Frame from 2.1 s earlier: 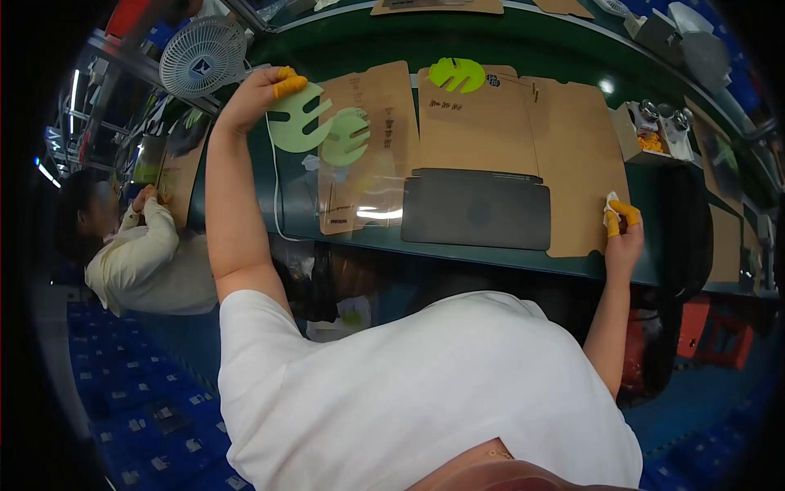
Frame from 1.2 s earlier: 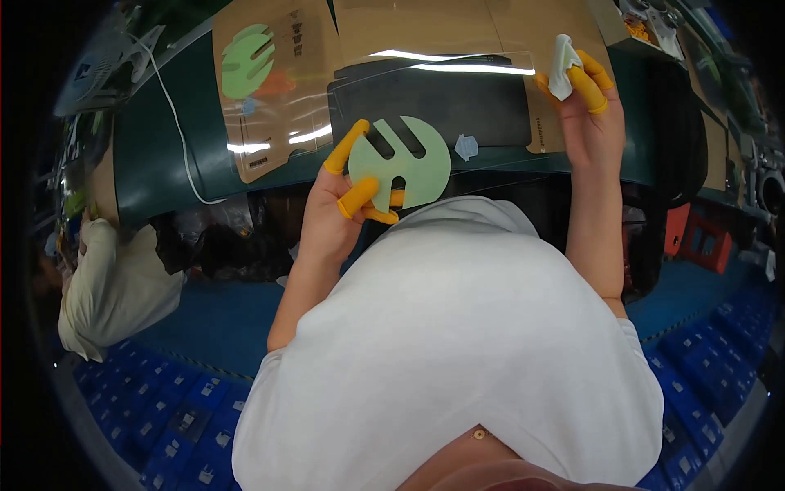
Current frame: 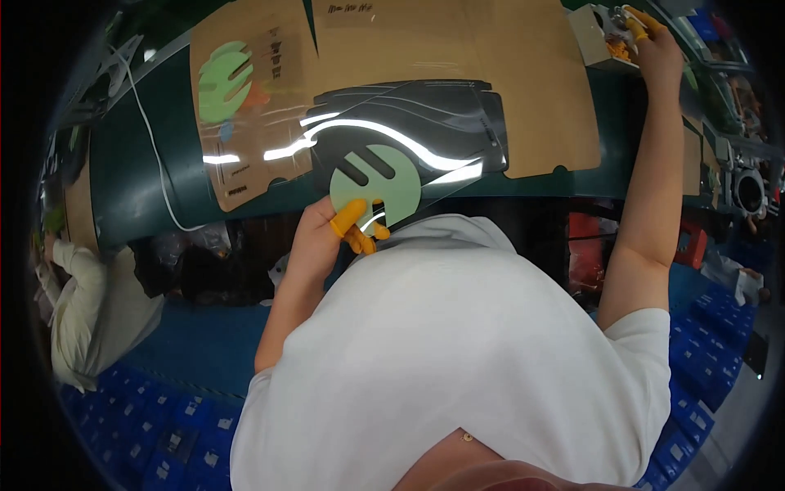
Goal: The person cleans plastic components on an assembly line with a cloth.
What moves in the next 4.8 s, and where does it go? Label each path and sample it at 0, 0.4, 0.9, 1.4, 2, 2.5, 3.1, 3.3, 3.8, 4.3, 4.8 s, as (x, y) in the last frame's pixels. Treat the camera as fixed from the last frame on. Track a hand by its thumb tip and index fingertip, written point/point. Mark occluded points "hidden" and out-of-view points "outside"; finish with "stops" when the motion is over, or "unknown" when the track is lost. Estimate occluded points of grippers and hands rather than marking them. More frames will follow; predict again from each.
white cleaning cloth: (632, 20) (342, 149) (355, 93) (437, 63) (544, 110) (579, 141) (479, 64) (386, 153) (515, 90) (555, 99) (552, 98)
clear plastic panel with green logo: (405, 153) (397, 160) (390, 150) (392, 154) (403, 149) (437, 193) (393, 122) (390, 115) (393, 114) (346, 91) outside
left hand: (358, 201)/(372, 199) (358, 196)/(371, 203) (358, 197)/(370, 204) (355, 196)/(370, 200) (352, 206)/(366, 198) (306, 172)/(312, 140) (328, 175)/(334, 158) (340, 181)/(346, 162) (332, 178)/(337, 162) (281, 161)/(295, 147) (270, 46)/(289, 34)
right hand: (630, 20)/(629, 10) (377, 170)/(358, 163) (380, 111)/(377, 105) (444, 85)/(439, 74) (550, 127)/(549, 114) (609, 160)/(603, 126) (499, 79)/(491, 57) (413, 169)/(398, 153) (526, 108)/(526, 96) (563, 111)/(565, 100) (556, 104)/(558, 89)

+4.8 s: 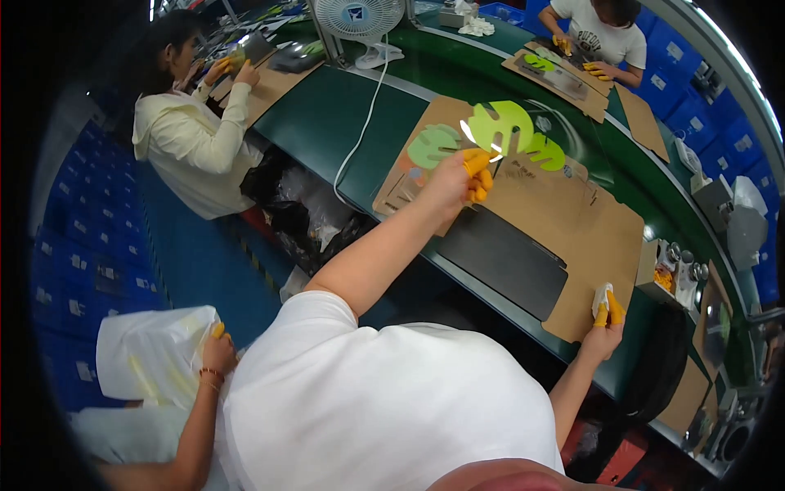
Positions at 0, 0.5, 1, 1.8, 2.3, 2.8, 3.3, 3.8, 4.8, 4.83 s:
clear plastic panel with green logo: (534, 153) (545, 212) (340, 112) (627, 288) (623, 303) (558, 248) (441, 165) (532, 153) (555, 183) (555, 183)
left hand: (481, 154)/(492, 157) (477, 208)/(485, 209) (329, 134)/(338, 134) (555, 257)/(566, 265) (560, 280)/(568, 285) (497, 248)/(509, 250) (422, 208)/(431, 198) (470, 157)/(475, 156) (526, 148)/(514, 130) (527, 150)/(517, 133)

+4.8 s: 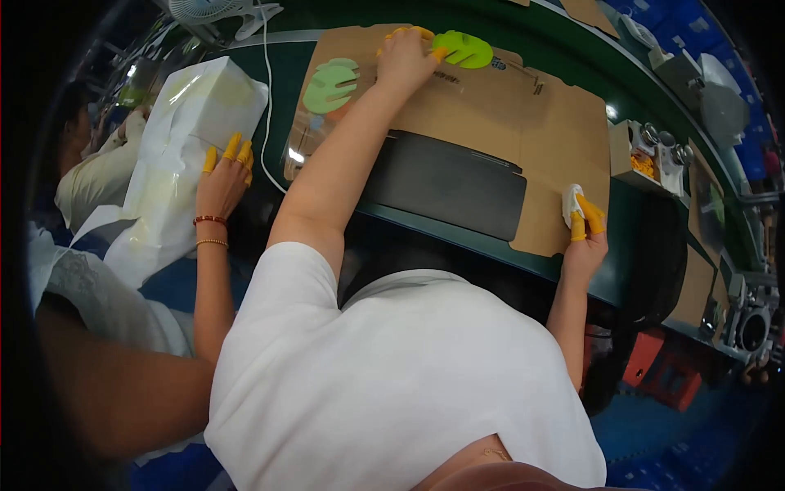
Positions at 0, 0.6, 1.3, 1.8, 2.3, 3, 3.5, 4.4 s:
white cleaning cloth: (572, 203) (571, 200) (571, 201) (569, 200) (570, 201) (576, 201) (513, 194) (506, 234)
clear plastic panel with green logo: (331, 117) (331, 117) (334, 115) (342, 97) (418, 54) (378, 104) (439, 164) (448, 194)
left hand: (440, 53)/(423, 38) (346, 116)/(311, 97) (321, 88)/(308, 66) (297, 55)/(294, 47) (368, 74)/(360, 48) (318, 91)/(301, 77) (389, 204)/(389, 179) (393, 224)/(403, 204)
right hand: (574, 212)/(578, 201) (575, 210)/(578, 199) (574, 210)/(578, 198) (573, 210)/(578, 199) (572, 210)/(577, 199) (579, 212)/(584, 199) (534, 212)/(539, 191) (522, 245)/(521, 232)

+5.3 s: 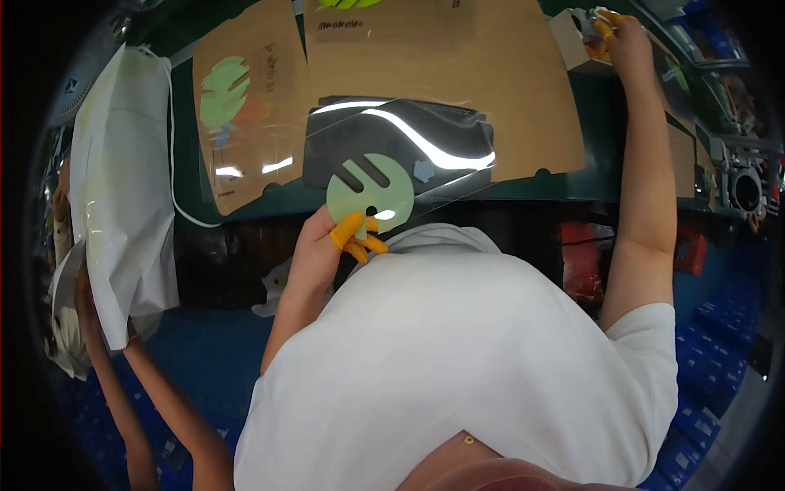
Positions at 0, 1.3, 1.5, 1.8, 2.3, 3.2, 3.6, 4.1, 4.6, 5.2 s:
white cleaning cloth: (600, 18) (368, 110) (327, 148) (473, 78) (557, 105) (510, 148) (494, 136) (488, 134) (602, 17) (401, 159)
clear plastic panel with green logo: (402, 160) (383, 166) (388, 168) (397, 161) (408, 166) (411, 186) (394, 163) (402, 164) (369, 156) (376, 157)
left hand: (357, 212)/(366, 205) (357, 213)/(369, 211) (356, 214)/(368, 212) (357, 214)/(367, 208) (323, 202)/(338, 175) (316, 186)/(330, 160) (264, 170)/(279, 129) (347, 216)/(360, 186) (334, 219)/(352, 210) (352, 216)/(366, 210)
right hand: (607, 29)/(610, 18) (393, 126)/(385, 116) (364, 163)/(355, 152) (485, 95)/(484, 85) (579, 110)/(566, 84) (521, 149)/(509, 126) (502, 144)/(494, 124) (498, 143)/(489, 125) (609, 30)/(612, 24) (429, 174)/(417, 154)

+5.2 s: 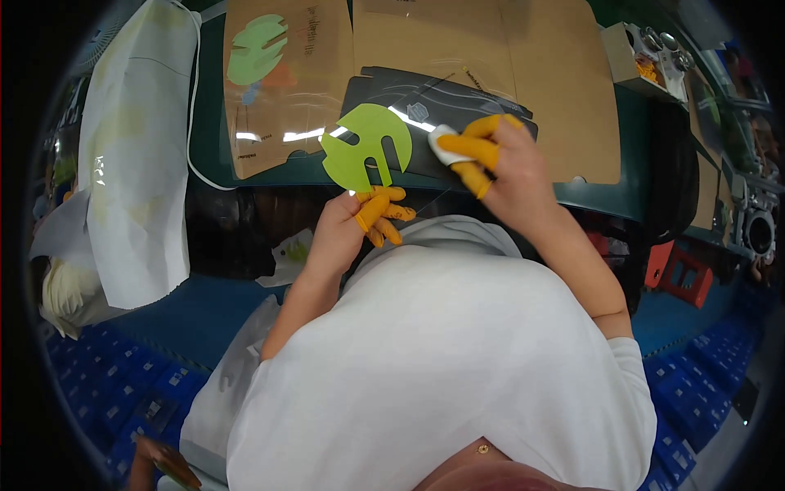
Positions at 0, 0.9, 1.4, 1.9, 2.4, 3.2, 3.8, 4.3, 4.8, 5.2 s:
white cleaning cloth: (444, 144) (504, 62) (521, 102) (420, 85) (140, 153) (537, 47) (565, 82) stops
clear plastic panel with green logo: (415, 137) (416, 139) (419, 144) (402, 130) (310, 130) (412, 87) outside outside stops
left hand: (381, 196)/(396, 192) (380, 197)/(396, 194) (378, 196)/(397, 194) (367, 192)/(388, 190) (335, 168)/(351, 154) (346, 178)/(361, 150) outside outside unknown
right hand: (470, 164)/(462, 141) (508, 80)/(510, 67) (528, 122)/(529, 103) (445, 103)/(428, 75) (215, 110)/(123, 117) (549, 71)/(550, 51) (570, 102)/(573, 89) stops

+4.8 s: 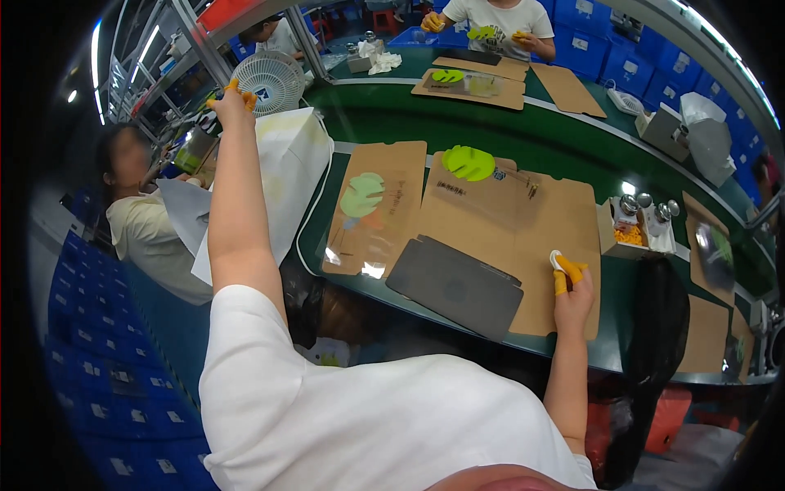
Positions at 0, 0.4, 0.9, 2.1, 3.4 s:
white cleaning cloth: (557, 260) (559, 258) (560, 263) (559, 259) (640, 203)
clear plastic panel with green logo: (369, 220) (369, 220) (371, 215) (372, 215) (457, 297)
left hand: (244, 83)/(235, 85) (370, 180)/(362, 161) (380, 210)/(379, 170) (377, 176)/(386, 164) (401, 297)/(408, 280)
right hand: (560, 273)/(564, 264) (561, 271)/(564, 260) (562, 274)/(567, 265) (563, 272)/(567, 262) (651, 213)/(655, 202)

